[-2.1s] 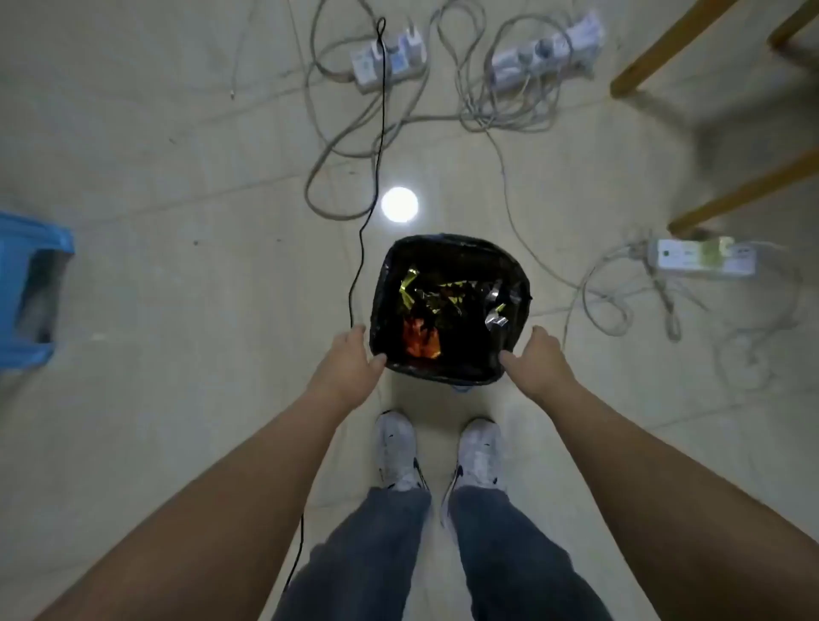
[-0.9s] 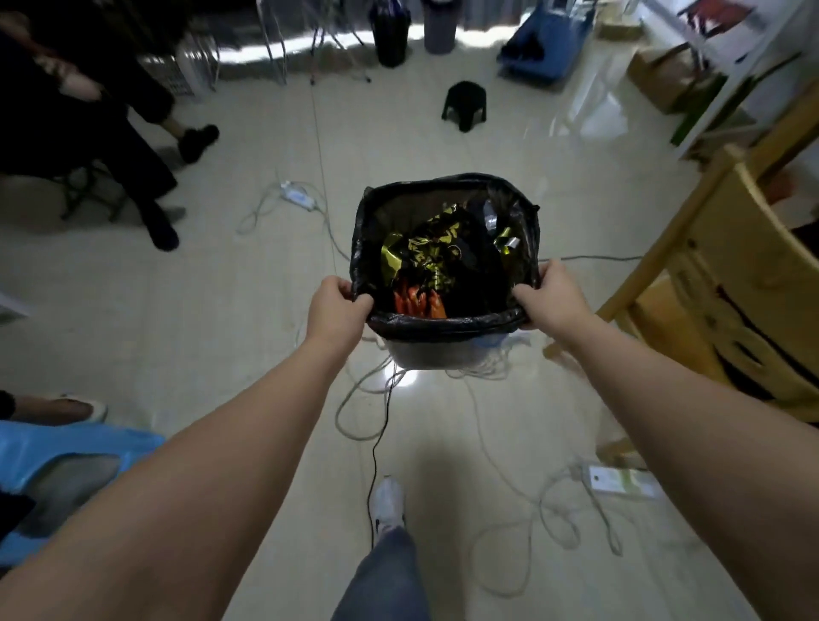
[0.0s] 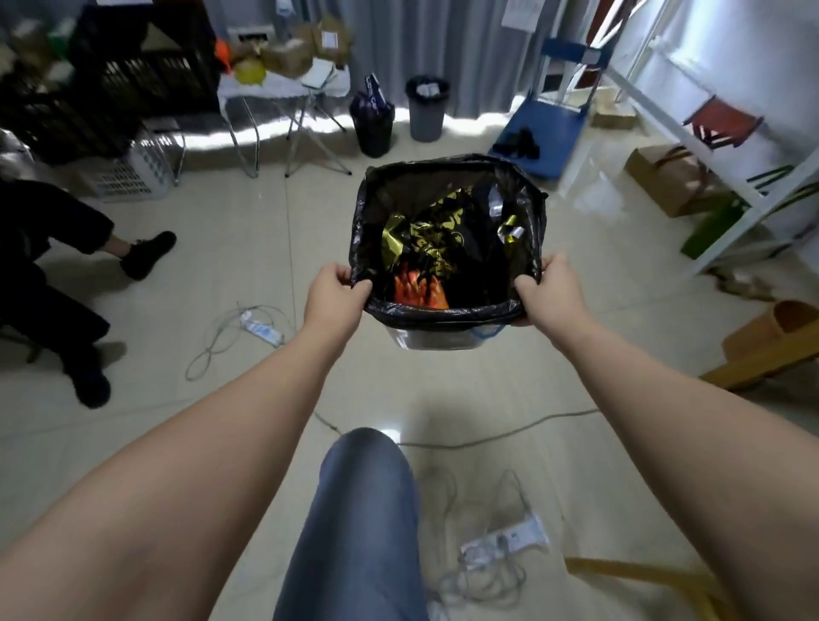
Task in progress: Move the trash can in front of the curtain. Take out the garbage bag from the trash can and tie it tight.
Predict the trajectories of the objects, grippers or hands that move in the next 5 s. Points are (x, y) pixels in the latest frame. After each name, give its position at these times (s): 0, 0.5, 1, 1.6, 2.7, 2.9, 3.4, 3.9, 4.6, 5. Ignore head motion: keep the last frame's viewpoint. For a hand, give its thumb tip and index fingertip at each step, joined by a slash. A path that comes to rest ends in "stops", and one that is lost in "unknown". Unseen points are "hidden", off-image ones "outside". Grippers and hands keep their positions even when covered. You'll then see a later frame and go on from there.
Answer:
dark grey square trash can: (447, 253) (418, 90) (448, 4) outside (429, 75) (425, 97) (424, 101) (426, 111) (427, 105) (431, 114)
black garbage bag with blue drawstring: (448, 241) (421, 101) (449, 17) outside (428, 81) (424, 104) (423, 109) (425, 118) (423, 110) (429, 106)
left hand: (365, 283)/(356, 283) (371, 127)/(363, 123) (411, 37)/(405, 32) outside (410, 84)/(408, 86) (408, 104)/(403, 105) (399, 96)/(404, 101) (401, 103)/(402, 105) (407, 92)/(409, 94) (412, 104)/(401, 114)
right hand: (522, 279)/(532, 269) (467, 129)/(473, 129) (486, 35)/(489, 32) outside (451, 84)/(450, 82) (443, 108)/(442, 108) (437, 104)/(436, 99) (440, 114)/(442, 111) (440, 103)/(440, 98) (446, 111)/(448, 110)

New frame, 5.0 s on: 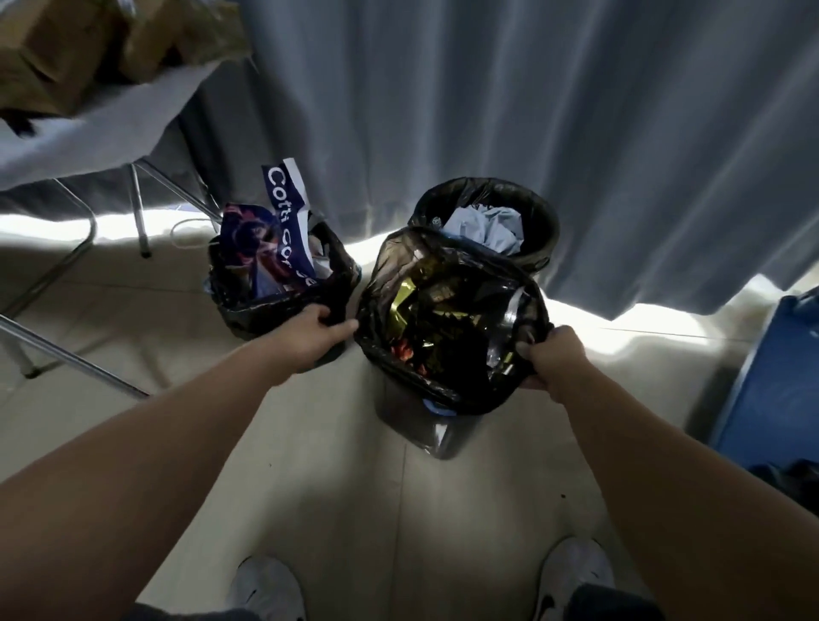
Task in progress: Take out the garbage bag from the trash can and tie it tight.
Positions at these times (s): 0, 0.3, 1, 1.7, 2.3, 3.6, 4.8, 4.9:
dark grey square trash can: (435, 384) (410, 379) (463, 406) stops
black garbage bag with blue drawstring: (450, 320) (423, 317) (427, 312) (455, 280) (446, 314) (454, 333) (445, 315) (447, 314)
left hand: (364, 315)/(338, 319) (323, 324)/(338, 334) (336, 322)/(329, 321) (390, 279)/(388, 276) (396, 260)/(392, 263) (389, 279)/(379, 280) (384, 259)/(371, 264) (347, 207)/(344, 222)
right hand: (514, 351)/(524, 343) (488, 334)/(498, 334) (494, 349)/(508, 361) (554, 256)/(555, 250) (473, 364)/(492, 331) (557, 283)/(551, 297) (569, 219)/(567, 199) (547, 213)/(576, 195)

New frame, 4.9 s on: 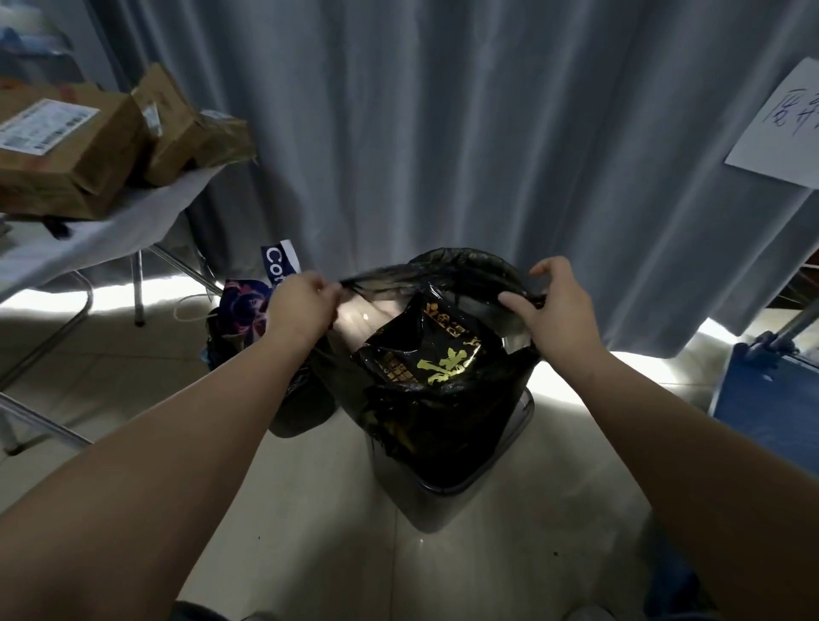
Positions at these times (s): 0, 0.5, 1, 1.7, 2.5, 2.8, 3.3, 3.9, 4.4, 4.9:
black garbage bag with blue drawstring: (429, 378) (416, 385) (439, 395) (438, 395) (452, 401) (465, 405) (453, 397) (447, 415) (453, 414) (456, 413)
left hand: (339, 287)/(336, 300) (375, 287)/(374, 267) (385, 288)/(371, 294) (358, 286)/(354, 274) (472, 248)/(457, 214) (496, 308)/(494, 326) (462, 267)/(463, 279) (439, 243)/(441, 288) (450, 254)/(453, 249) (427, 236)/(430, 241)
right hand: (508, 290)/(530, 274) (444, 357)/(442, 345) (482, 358)/(508, 320) (517, 310)/(521, 294) (467, 256)/(458, 258) (461, 215)/(456, 221) (469, 263)/(506, 217) (431, 365)/(437, 339) (466, 289)/(450, 310) (438, 288)/(466, 253)

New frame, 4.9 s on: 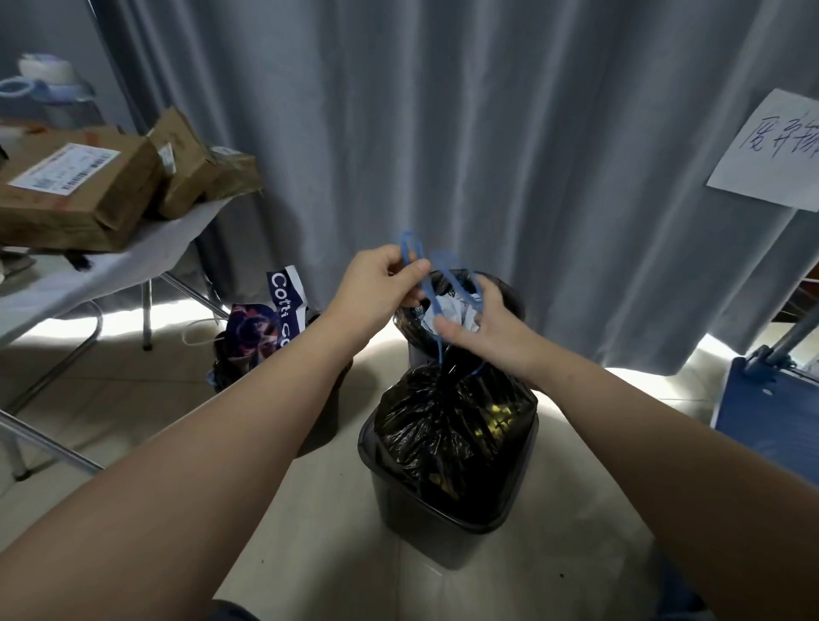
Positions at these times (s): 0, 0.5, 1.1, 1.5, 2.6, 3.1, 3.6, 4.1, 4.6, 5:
left hand: (422, 262)/(425, 267) (445, 312)/(430, 319) (414, 274)/(390, 288) (386, 261)/(374, 274) (453, 346)/(461, 334) (468, 316)/(448, 318) (426, 302)/(422, 320) (460, 332)/(452, 334) (464, 281)/(479, 298) (380, 301)/(389, 313)
right hand: (433, 311)/(460, 276) (445, 311)/(451, 357) (461, 322)/(461, 349) (475, 298)/(446, 326) (464, 311)/(444, 317) (428, 350)/(423, 345) (459, 309)/(443, 331) (469, 336)/(469, 333) (456, 315)/(464, 309) (520, 355)/(514, 359)

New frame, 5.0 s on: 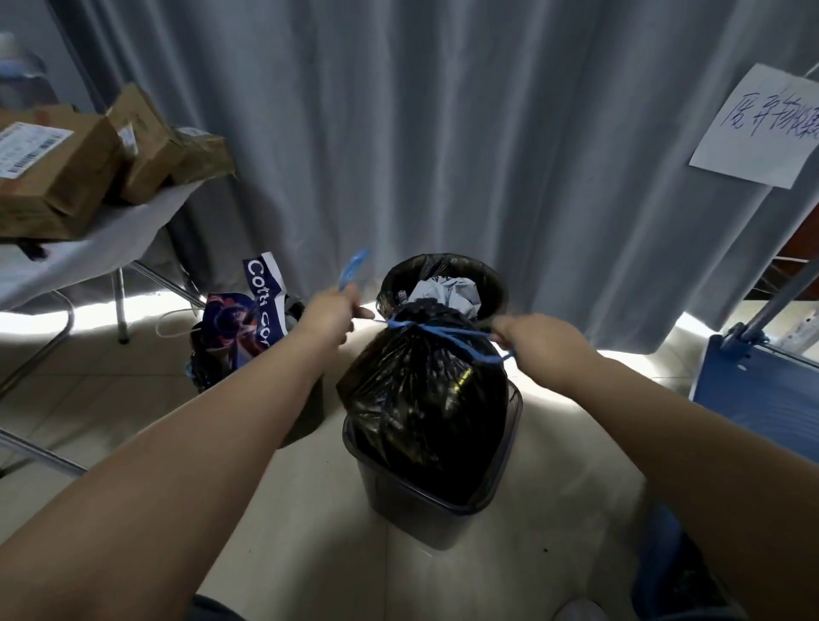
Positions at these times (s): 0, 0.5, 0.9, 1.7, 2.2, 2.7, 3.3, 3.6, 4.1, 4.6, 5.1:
black garbage bag with blue drawstring: (429, 401) (431, 416) (436, 420) (430, 429) (429, 433) (426, 429) (431, 421) (431, 421) (435, 404) (432, 408) (429, 411)
left hand: (359, 287)/(368, 298) (395, 283)/(398, 306) (415, 352)/(419, 360) (432, 352)/(434, 342) (421, 312)/(427, 318) (409, 301)/(415, 302) (401, 277)/(412, 284) (438, 291)/(420, 266) (414, 330)/(408, 347) (442, 320)/(448, 313) (449, 292)/(445, 287)
right hand: (502, 337)/(496, 341) (452, 293)/(466, 303) (441, 345)/(440, 350) (422, 303)/(407, 316) (427, 353)/(417, 354) (437, 329)/(434, 341) (447, 315)/(440, 325) (435, 304)/(427, 332) (472, 278)/(462, 314) (452, 266)/(434, 293) (406, 326)/(409, 320)

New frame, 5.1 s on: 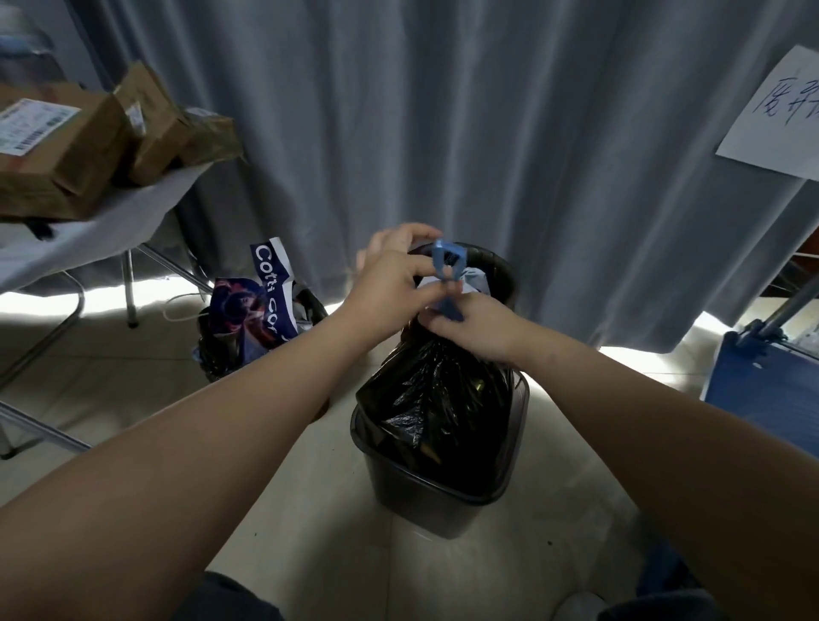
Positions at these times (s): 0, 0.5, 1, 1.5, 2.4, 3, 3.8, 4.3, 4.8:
left hand: (461, 280)/(457, 274) (387, 249)/(395, 271) (405, 240)/(409, 253) (418, 291)/(426, 289) (431, 299)/(440, 295) (443, 316)/(449, 319) (433, 312)/(431, 320) (426, 309)/(427, 306) (439, 300)/(439, 292)
right hand: (415, 314)/(419, 309) (455, 281)/(440, 309) (423, 306)/(442, 319) (447, 311)/(439, 318) (455, 317)/(449, 313) (450, 319)/(446, 310) (444, 308)/(447, 319) (442, 286)/(443, 304) (436, 325)/(439, 337)

